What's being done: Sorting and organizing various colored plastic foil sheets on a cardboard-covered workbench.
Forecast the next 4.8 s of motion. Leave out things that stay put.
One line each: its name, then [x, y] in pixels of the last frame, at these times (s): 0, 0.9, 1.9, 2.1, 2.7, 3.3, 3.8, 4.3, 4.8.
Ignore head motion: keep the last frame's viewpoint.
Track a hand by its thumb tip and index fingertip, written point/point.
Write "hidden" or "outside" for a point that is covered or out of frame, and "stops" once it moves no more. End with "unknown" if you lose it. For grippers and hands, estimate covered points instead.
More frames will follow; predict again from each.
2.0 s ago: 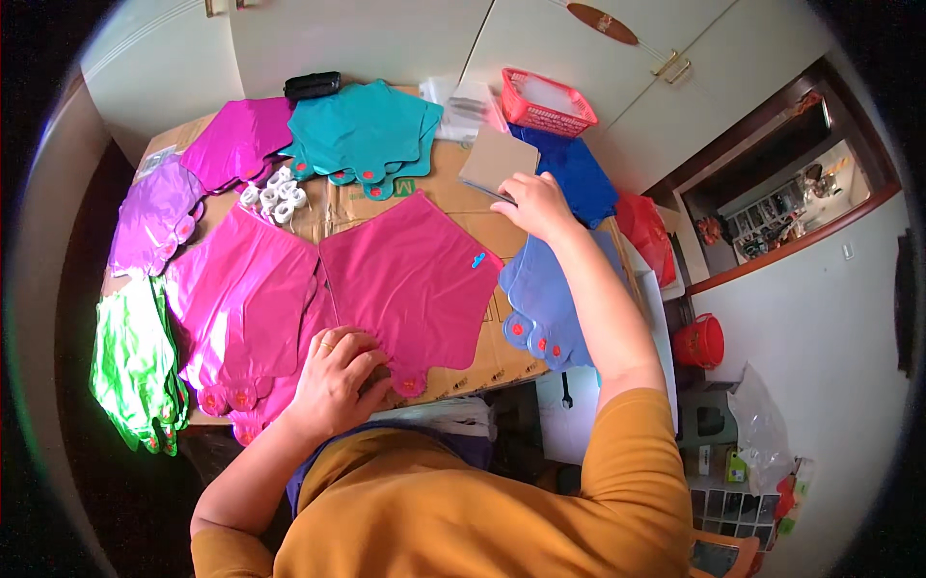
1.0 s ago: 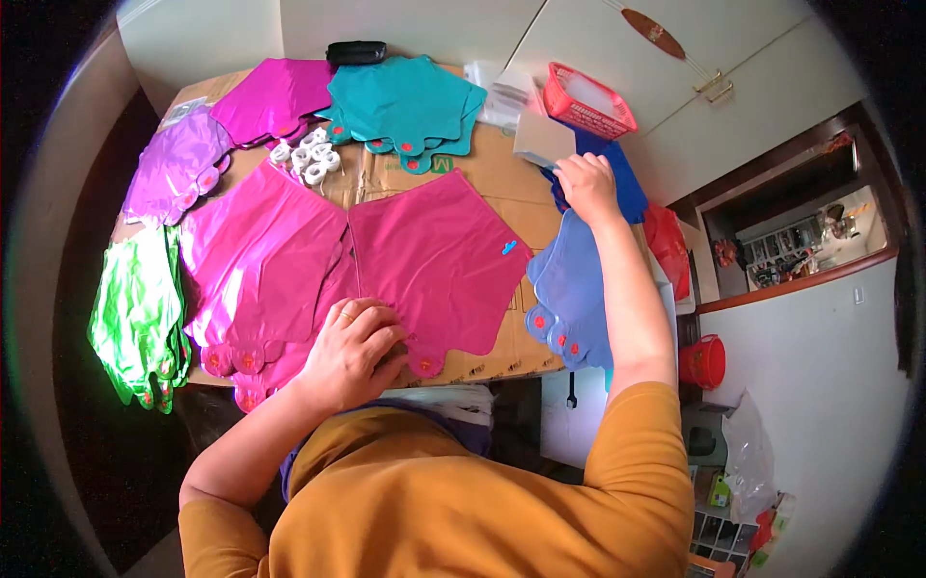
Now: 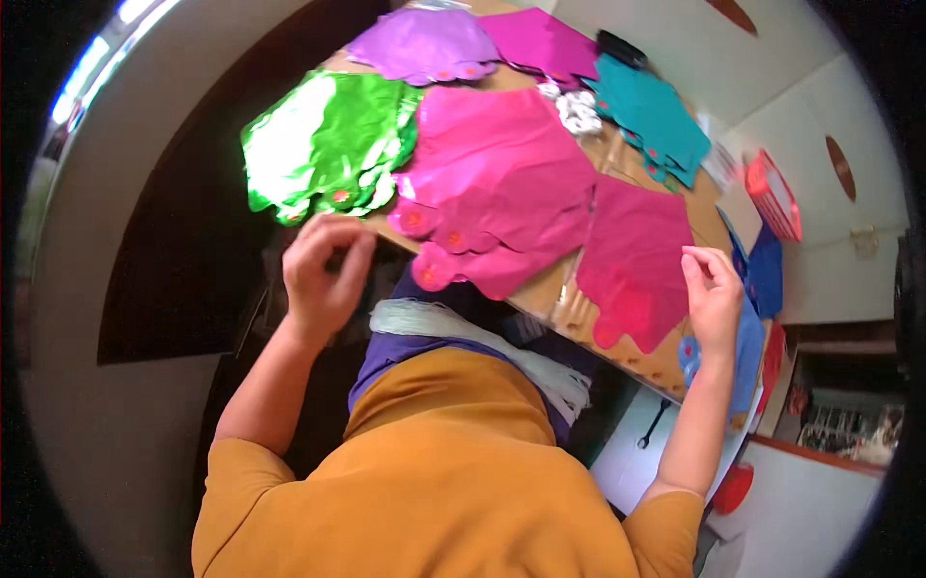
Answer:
bunch of foil sheets with green top: [326, 137] [311, 132] [324, 118] [334, 97] outside [406, 37] [410, 31] [414, 30] [421, 25]
left hand: [364, 237]/[366, 232] [327, 216]/[345, 200] [344, 194]/[319, 164] [340, 192]/[310, 160] [400, 102]/[394, 94] [436, 77]/[431, 76] [443, 66]/[435, 67] [440, 67]/[443, 61] [435, 66]/[435, 57]
right hand: [686, 256]/[686, 250] [362, 177]/[349, 169] [352, 140]/[360, 137] [359, 58]/[371, 61] outside [456, 58]/[450, 57] [455, 76]/[450, 62] [442, 63]/[446, 66] [444, 65]/[447, 59]

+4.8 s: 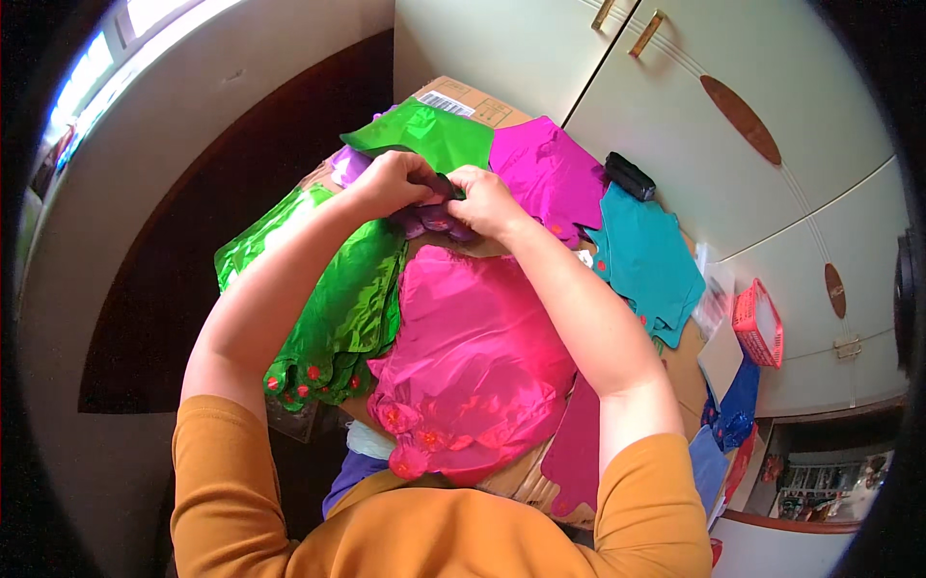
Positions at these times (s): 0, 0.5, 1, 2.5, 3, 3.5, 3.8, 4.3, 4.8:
bunch of foil sheets with green top: [422, 136] [419, 132] [424, 103] [548, 151] [548, 149] [549, 144] [593, 108] [738, 207] [675, 240]
left hand: [431, 198]/[432, 183] [435, 223]/[428, 212] [415, 216]/[418, 191] [529, 226]/[545, 217] [545, 203]/[539, 202] [536, 221]/[537, 205] [548, 226]/[534, 174] [547, 221]/[526, 167] [617, 306]/[636, 308]
right hand: [440, 199]/[445, 188] [444, 165]/[444, 167] [469, 86]/[471, 90] [566, 200]/[565, 195] [568, 206]/[565, 203] [570, 185]/[571, 188] [633, 116]/[637, 126] [791, 188]/[795, 192] [680, 288]/[678, 277]

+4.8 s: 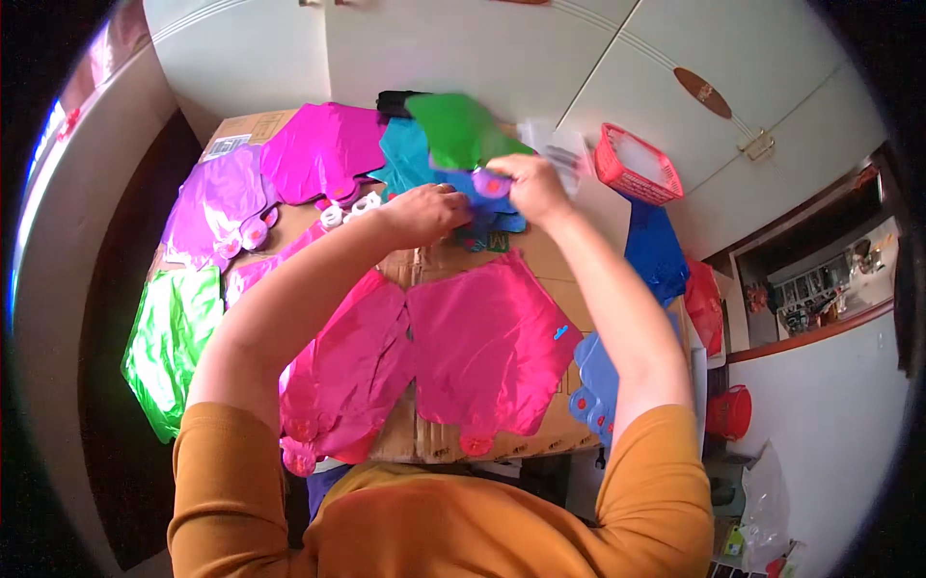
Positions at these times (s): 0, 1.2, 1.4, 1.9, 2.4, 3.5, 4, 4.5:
bunch of foil sheets with green top: [466, 133] [484, 141] [488, 137] [494, 105] [693, 174] [654, 221] stops
left hand: [446, 226]/[468, 217] [466, 190]/[470, 178] [478, 185]/[484, 178] [462, 226]/[438, 186] [471, 202]/[447, 158] [628, 278]/[624, 271] [636, 269]/[633, 260] [622, 279]/[629, 237]
right hand: [499, 173]/[490, 164] [479, 205]/[477, 173] [479, 189]/[483, 167] [528, 107]/[533, 109] [740, 161]/[741, 162] [649, 268]/[651, 269] [648, 275]/[650, 266] [666, 257]/[669, 249]

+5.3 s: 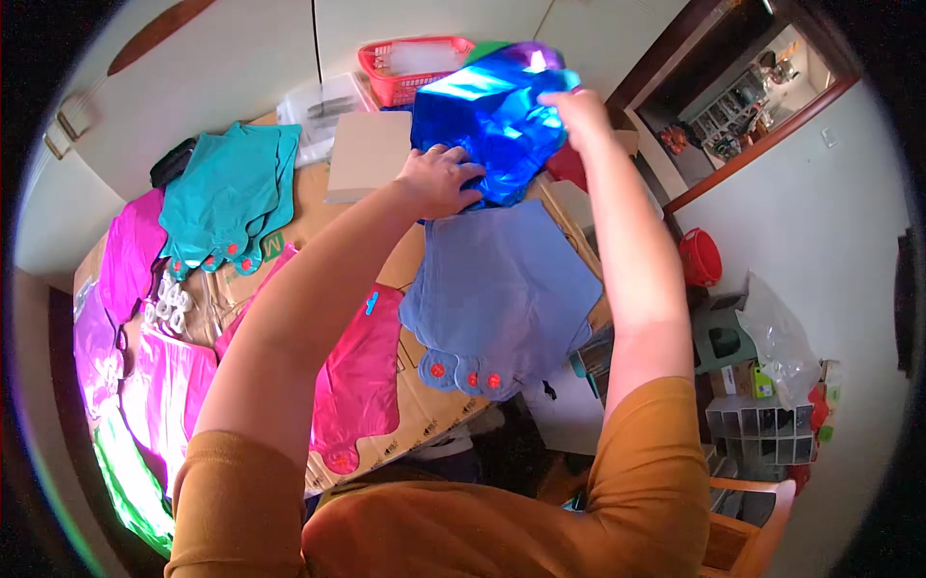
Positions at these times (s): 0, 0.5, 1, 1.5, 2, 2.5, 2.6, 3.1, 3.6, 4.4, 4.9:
bunch of foil sheets with green top: [495, 104] [658, 90] [540, 188] [506, 263] [508, 271] [517, 258] [519, 262] [659, 191] [503, 172] [258, 356] [281, 357]
left hand: [478, 197]/[479, 172] [477, 196]/[481, 171] [469, 352]/[495, 339] [478, 372]/[490, 363] [507, 345]/[504, 337] [518, 355]/[529, 348] [504, 377]/[521, 367] [506, 356]/[517, 310] [463, 453]/[467, 421] [362, 491]/[370, 483] [355, 479]/[370, 469]
right hand: [538, 96]/[541, 97] [707, 82]/[712, 86] [582, 279]/[583, 258] [536, 330]/[541, 305] [516, 371]/[522, 318] [522, 334]/[530, 309] [527, 324]/[535, 299] [711, 195]/[715, 194] [560, 136]/[555, 100] [347, 388]/[324, 382] [362, 406]/[331, 390]

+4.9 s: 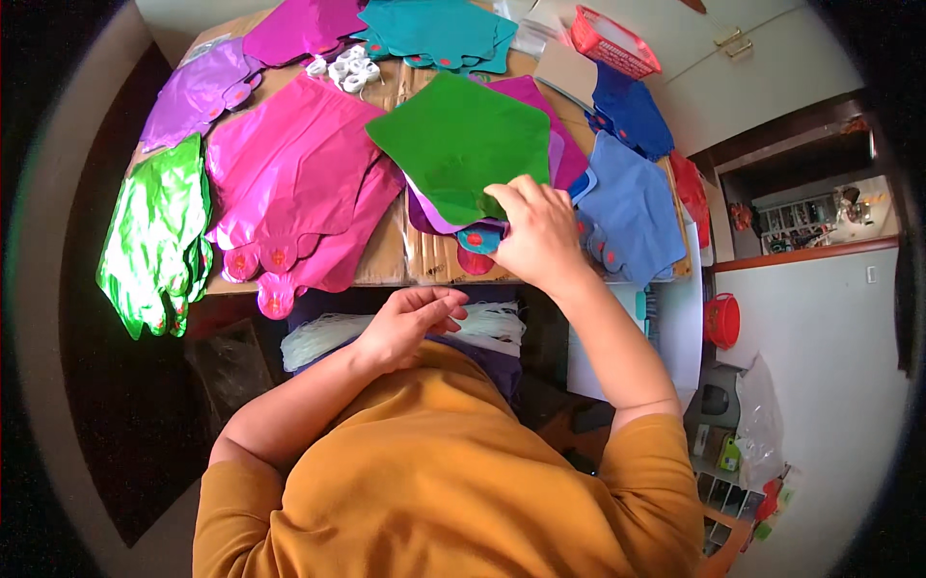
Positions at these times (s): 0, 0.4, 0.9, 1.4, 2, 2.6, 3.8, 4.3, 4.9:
bunch of foil sheets with green top: [466, 147] [464, 156] [439, 209] [458, 198] [447, 199] [448, 199] [446, 182] [442, 183] [445, 175]
pink pentagonal foil sheet: [535, 123] [535, 123] [391, 299] [392, 289] [394, 299] [382, 287] [389, 285] [388, 283] [391, 277]
left hand: [452, 299]/[462, 301] [444, 288]/[480, 290] [463, 318]/[489, 308] [463, 309]/[488, 314] [440, 301]/[483, 304] [414, 261]/[472, 274] [396, 260]/[467, 274] [401, 257]/[466, 279] [406, 255]/[468, 275]
right hand: [510, 224]/[496, 195] [498, 221]/[503, 204] [494, 301]/[489, 283] [489, 296]/[492, 282] [491, 300]/[484, 262] [463, 316]/[467, 270] [454, 276]/[459, 267] [441, 290]/[448, 271] [462, 259]/[462, 250]

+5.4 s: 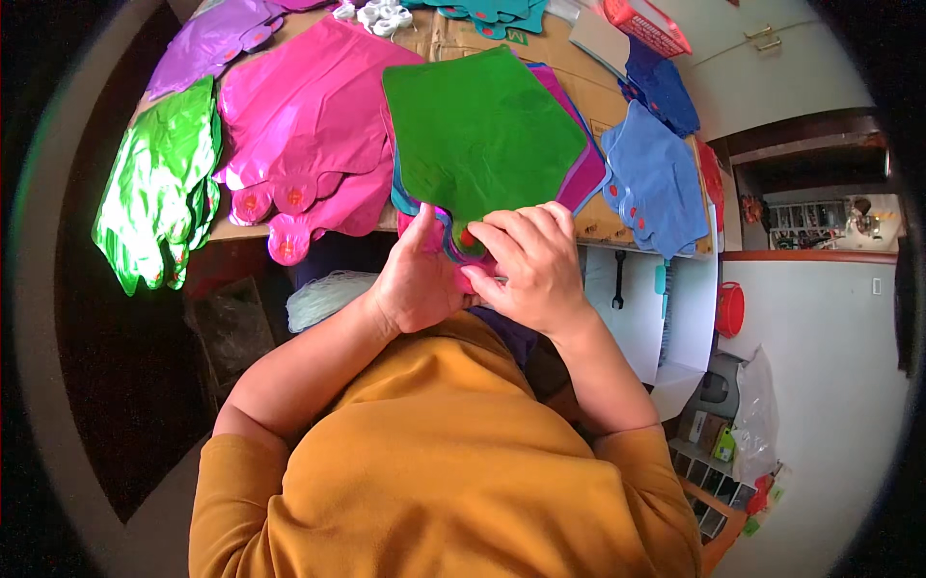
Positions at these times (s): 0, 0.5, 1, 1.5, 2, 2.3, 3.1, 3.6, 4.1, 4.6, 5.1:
bunch of foil sheets with green top: [483, 136] [484, 137] [484, 136] [469, 160] [475, 160] [485, 175] [500, 194] [490, 182] [470, 201] [503, 197] [513, 203]
pink pentagonal foil sheet: [408, 224] [413, 224] [443, 220] hidden hidden hidden hidden hidden [526, 154] hidden hidden
left hand: [422, 199]/[497, 215] [433, 212]/[493, 225] [428, 203]/[500, 226] [456, 230]/[512, 234] [494, 241]/[498, 249] [493, 261]/[497, 271] [505, 289]/[502, 306] [479, 291]/[478, 301] [479, 290]/[476, 300] [487, 297]/[489, 309] [484, 290]/[484, 301]
right hand: [477, 267]/[479, 230] [477, 259]/[478, 219] [505, 232]/[508, 222] [499, 264]/[497, 253] [546, 258]/[560, 262] [584, 243]/[563, 248] [606, 189]/[597, 170] [561, 163]/[574, 141] [582, 233]/[591, 219] [577, 169]/[590, 136] [530, 170]/[528, 149]

